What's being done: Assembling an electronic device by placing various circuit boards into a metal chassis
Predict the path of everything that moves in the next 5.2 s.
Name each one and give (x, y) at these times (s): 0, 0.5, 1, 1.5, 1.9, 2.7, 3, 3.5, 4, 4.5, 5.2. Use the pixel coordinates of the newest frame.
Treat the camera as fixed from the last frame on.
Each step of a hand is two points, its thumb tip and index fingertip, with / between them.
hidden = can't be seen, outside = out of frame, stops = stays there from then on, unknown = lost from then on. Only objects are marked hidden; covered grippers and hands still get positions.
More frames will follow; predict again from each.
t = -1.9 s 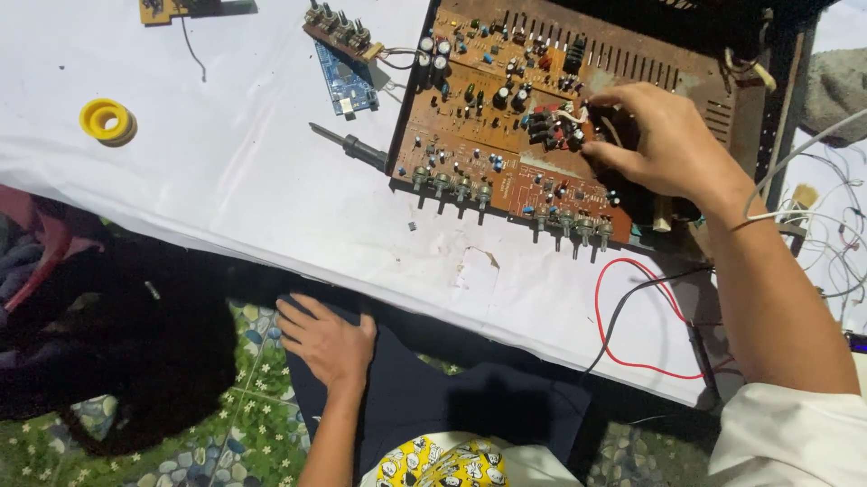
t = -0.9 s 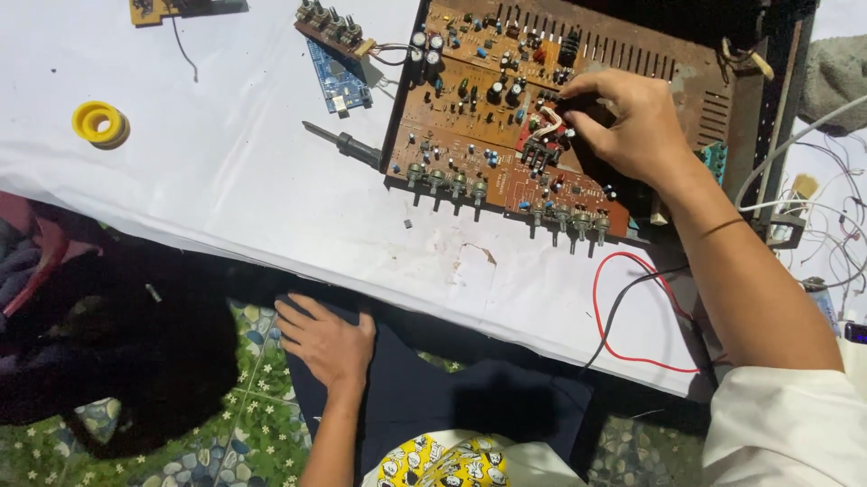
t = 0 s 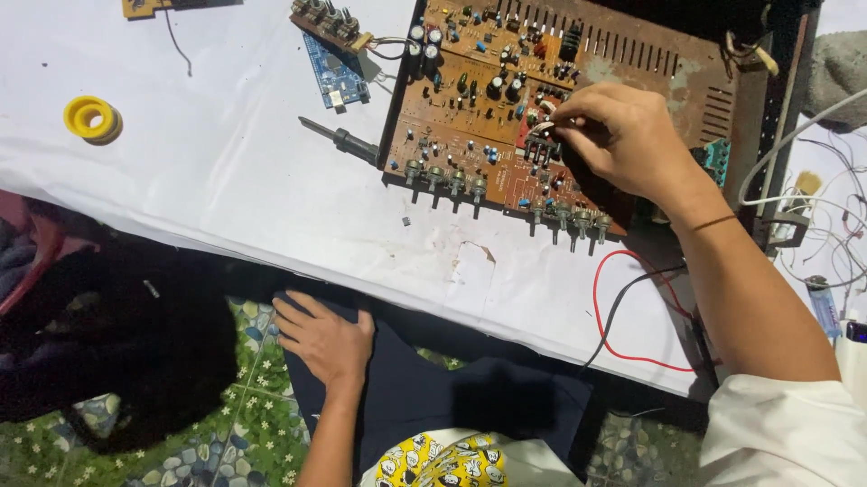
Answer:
narrow brown potentiometer board with wires: (327, 27) (327, 27) (327, 27) (327, 27) (327, 27) (327, 27) (327, 27) (321, 22) outside (666, 73) (642, 99)
right hand: (568, 129)/(561, 115) (564, 132)/(562, 116) (571, 211)/(574, 146) (557, 226)/(560, 160) (553, 227)/(556, 164) (565, 154)/(565, 105) (521, 119)/(521, 58) (349, 55)/(366, 16) outside (685, 105)/(702, 62) (640, 143)/(666, 103)

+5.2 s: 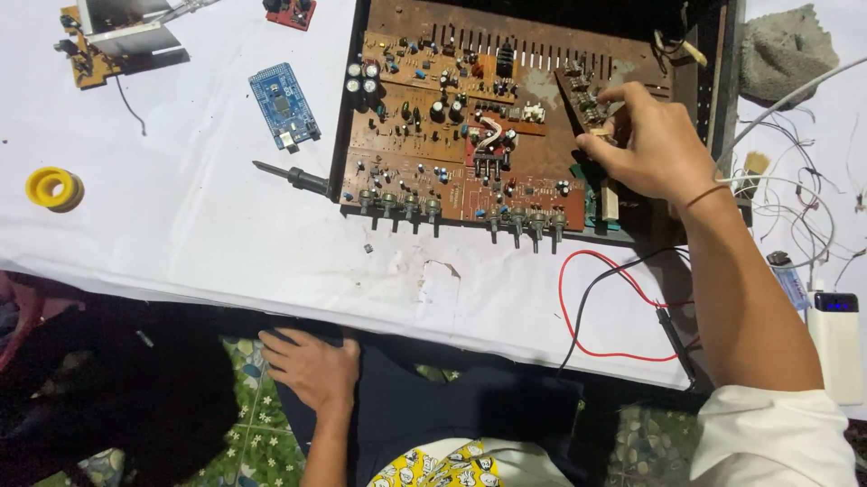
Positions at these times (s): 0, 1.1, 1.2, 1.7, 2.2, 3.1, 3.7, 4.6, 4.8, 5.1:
narrow brown potentiometer board with wires: (584, 99) (572, 141) (570, 143) (598, 106) (578, 77) (561, 101) (548, 100) (549, 99) (558, 94) (562, 81)
right hand: (589, 141)/(609, 100) (633, 154)/(605, 118) (633, 154)/(603, 118) (661, 118)/(647, 82) (630, 91)/(624, 65) (609, 106)/(604, 88) (591, 110)/(585, 88) (588, 111)/(581, 86) (594, 98)/(589, 78) (594, 88)/(592, 69)

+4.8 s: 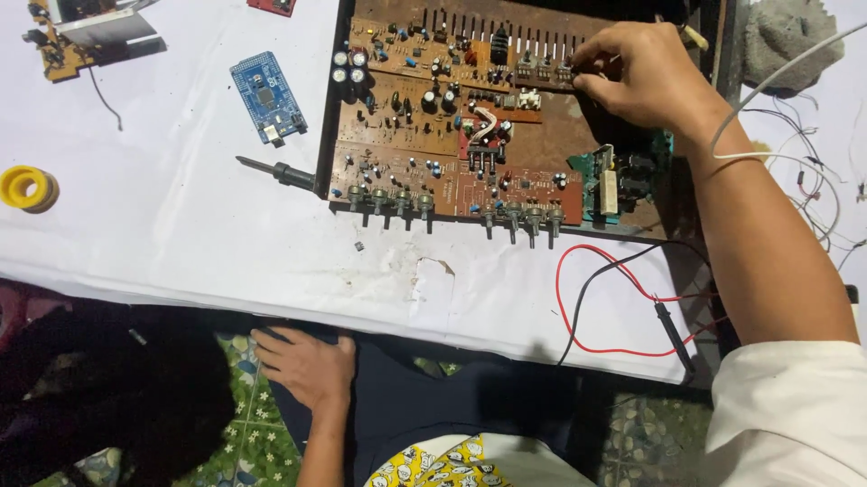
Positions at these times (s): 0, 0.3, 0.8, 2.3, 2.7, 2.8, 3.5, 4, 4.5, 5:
blue Arduino board: (267, 97) (267, 97) (267, 97) (232, 92) (214, 32) (366, 0) (604, 97) (593, 124) (578, 124) (578, 124)
right hand: (588, 78)/(582, 56) (588, 68)/(585, 47) (580, 66)/(580, 35) (260, 118)/(258, 73) (255, 97)/(234, 5) (395, 83)/outside (630, 126)/(605, 63) (618, 138)/(587, 90) (586, 91)/(581, 49) (594, 75)/(582, 43)

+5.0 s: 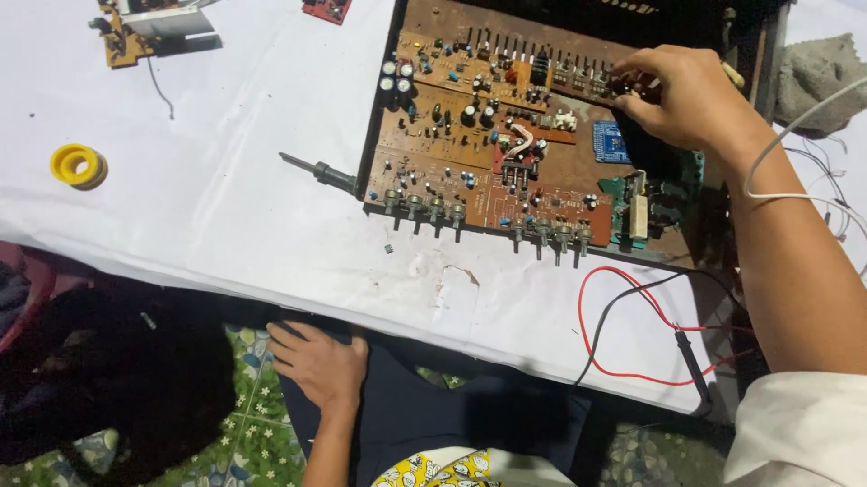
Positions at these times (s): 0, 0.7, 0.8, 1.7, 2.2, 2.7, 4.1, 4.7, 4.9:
narrow brown potentiometer board with wires: (592, 84) (589, 88) (589, 88) (589, 88) (587, 90) (583, 91) stops
blue Arduino board: (615, 142) (619, 143) (619, 142) (619, 125) stops
small red board with yellow transformer: (327, 8) (327, 8) (327, 8) (327, 8) (327, 8) (327, 8) (327, 8) (327, 8) (344, 14)
right hand: (630, 99)/(621, 69) (625, 158)/(638, 132) (627, 154)/(641, 130) (622, 120)/(650, 88) (629, 104)/(619, 81) (607, 111)/(609, 76) (306, 29)/(305, 9) (337, 38)/(336, 21) (318, 86)/(310, 48)

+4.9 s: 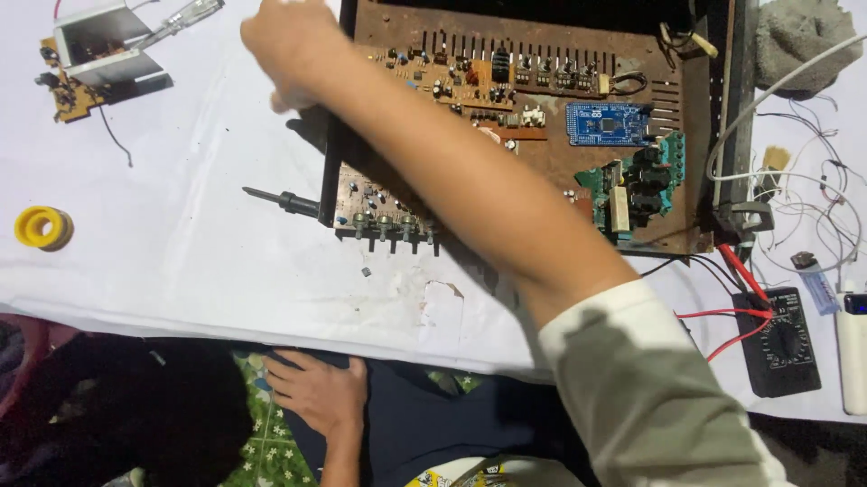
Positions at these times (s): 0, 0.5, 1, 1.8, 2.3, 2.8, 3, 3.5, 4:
small red board with yellow transformer: (308, 23) (363, 34) (560, 160) (556, 172) stops
right hand: (289, 97)/(276, 58) (347, 2)/(357, 52) (582, 132)/(572, 127) (572, 178)/(574, 159) (561, 181)/(568, 170) (570, 149)/(565, 118) (570, 153)/(565, 119) (565, 165)/(556, 144) (602, 94)/(611, 51)

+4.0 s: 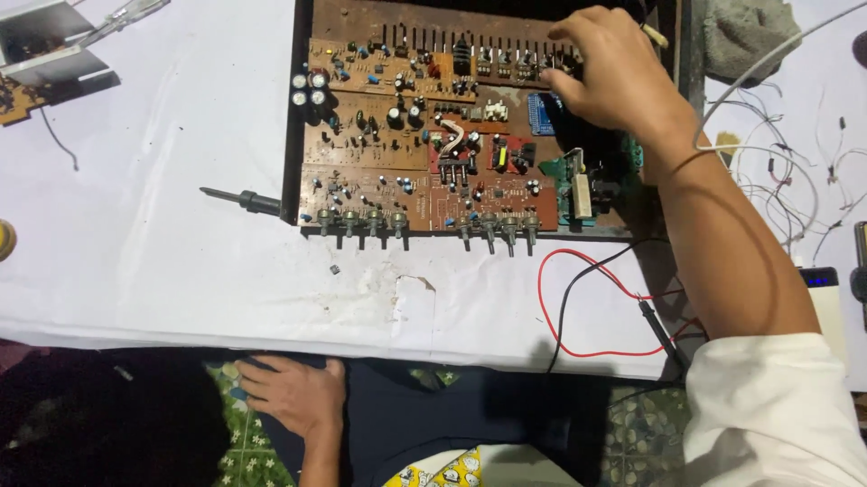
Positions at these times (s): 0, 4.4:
brown circuit board with aluminium heatsink: (38, 60) (404, 393)
left hand: (327, 361)/(254, 359) (327, 437)/(342, 386)
right hand: (552, 76)/(557, 33) (659, 416)/(667, 383)

